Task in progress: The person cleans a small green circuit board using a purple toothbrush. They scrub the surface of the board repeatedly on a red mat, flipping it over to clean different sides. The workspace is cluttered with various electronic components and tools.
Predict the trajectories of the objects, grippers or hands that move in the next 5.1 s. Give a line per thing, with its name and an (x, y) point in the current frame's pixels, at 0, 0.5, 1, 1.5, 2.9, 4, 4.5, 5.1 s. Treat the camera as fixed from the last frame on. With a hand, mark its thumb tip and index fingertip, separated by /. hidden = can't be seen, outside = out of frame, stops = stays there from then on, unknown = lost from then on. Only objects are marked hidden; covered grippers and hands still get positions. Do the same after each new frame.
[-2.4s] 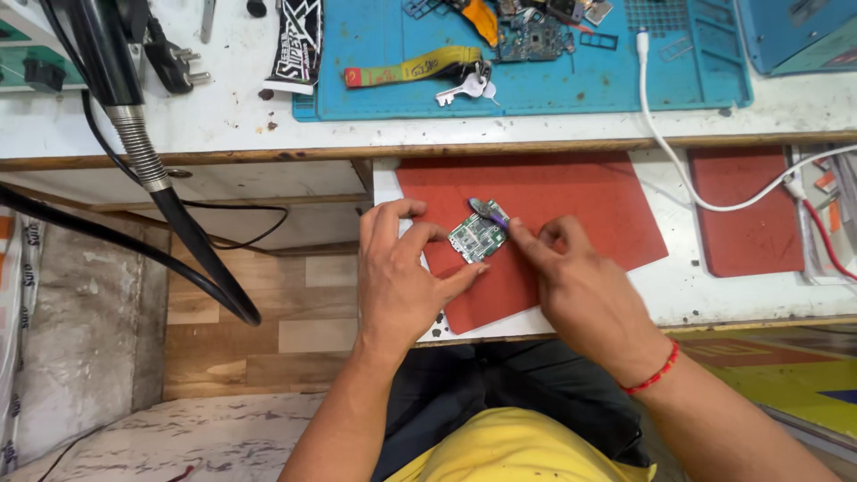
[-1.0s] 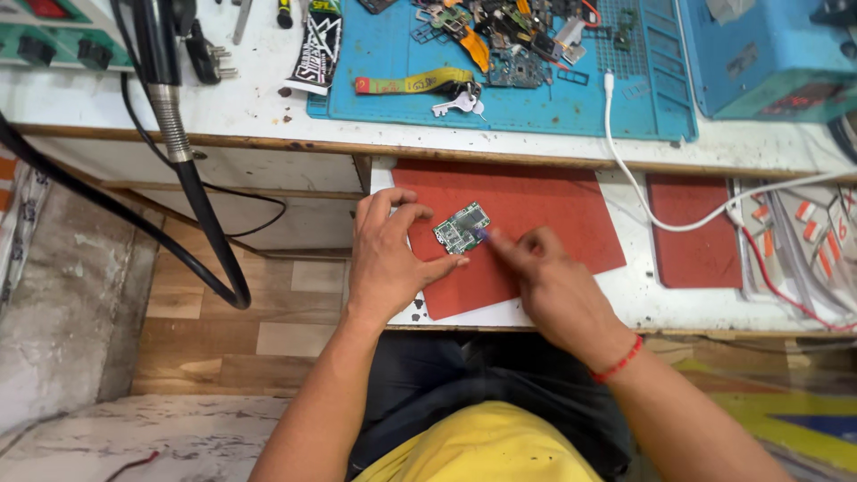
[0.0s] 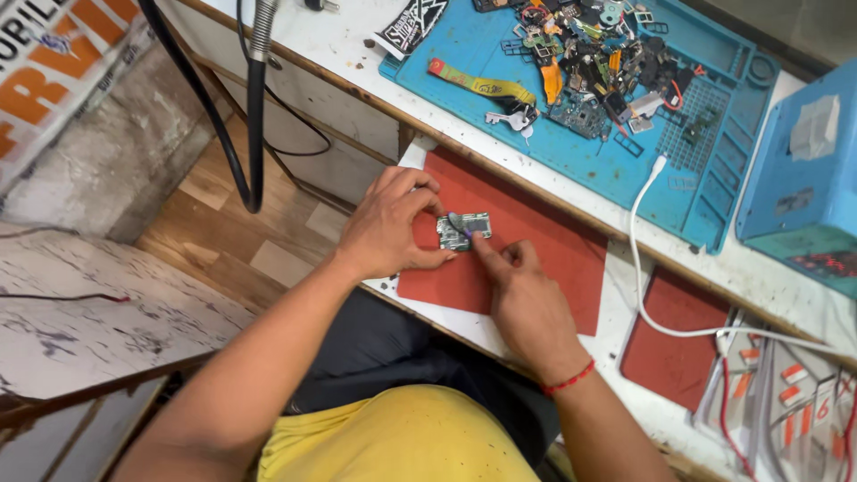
purple toothbrush: (466, 230) (478, 243) (484, 215) (491, 226) (495, 221) (470, 233) (460, 243) (485, 213)
small green circuit board: (463, 232) (473, 234) (468, 214) stops
left hand: (446, 254)/(434, 218) (455, 255)/(442, 215) (453, 246)/(444, 195) (446, 242)/(438, 202) (451, 242)/(442, 203) (452, 243)/(448, 193) (449, 236)/(446, 169) (448, 237)/(442, 197)
right hand: (503, 289)/(474, 243) (518, 294)/(492, 250) (520, 279)/(497, 224) (501, 294)/(501, 232) (511, 280)/(506, 223) (506, 290)/(483, 236) (496, 302)/(475, 241) (504, 281)/(494, 224)

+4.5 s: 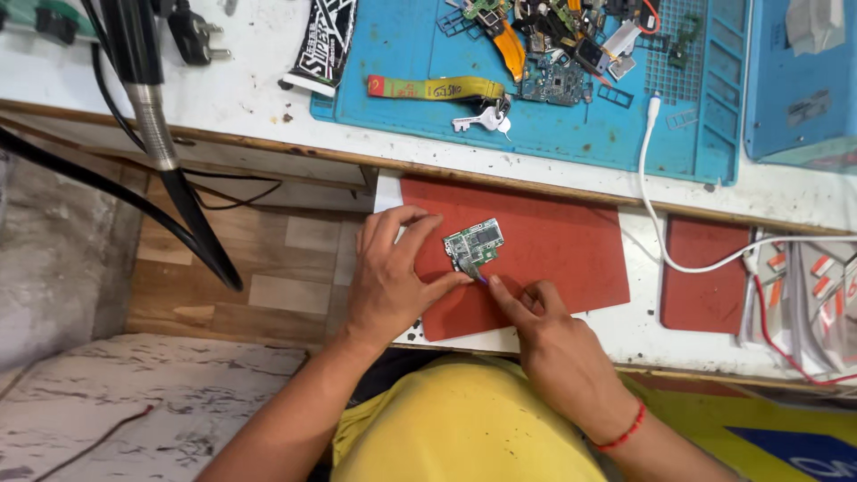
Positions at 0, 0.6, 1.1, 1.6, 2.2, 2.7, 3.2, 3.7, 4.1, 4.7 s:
purple toothbrush: (477, 274) (490, 234) (468, 261) (480, 253) (471, 256) (479, 253) (485, 246) (488, 239) (464, 266) (493, 245)
left hand: (466, 277)/(441, 214) (464, 277)/(445, 240) (468, 274)/(447, 234) (467, 278)/(446, 237) (464, 273)/(447, 233) (468, 284)/(443, 246) (470, 286)/(445, 252) (470, 282)/(444, 248) (468, 280)/(445, 231) (468, 287)/(445, 241)
right hand: (532, 323)/(491, 269) (532, 297)/(504, 243) (522, 315)/(483, 262) (535, 304)/(494, 249) (520, 318)/(481, 256) (532, 318)/(491, 256) (531, 299)/(500, 249) (534, 300)/(504, 247) (526, 321)/(478, 267) (540, 308)/(508, 251)

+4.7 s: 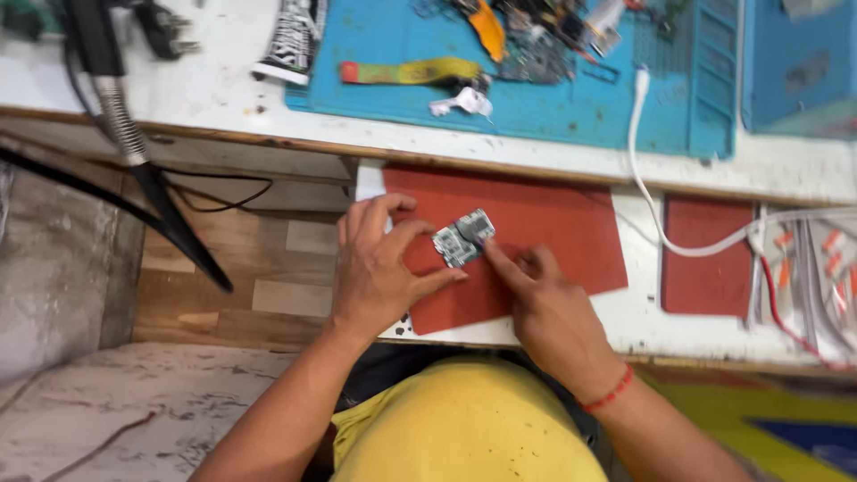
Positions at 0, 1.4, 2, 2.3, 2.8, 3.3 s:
purple toothbrush: (477, 238) (477, 232) (465, 256) (484, 255) (485, 240) (485, 228)
right hand: (529, 299)/(492, 243) (524, 291)/(493, 237) (526, 303)/(486, 247) (541, 309)/(500, 251) (527, 297)/(496, 243) (530, 280)/(501, 232)

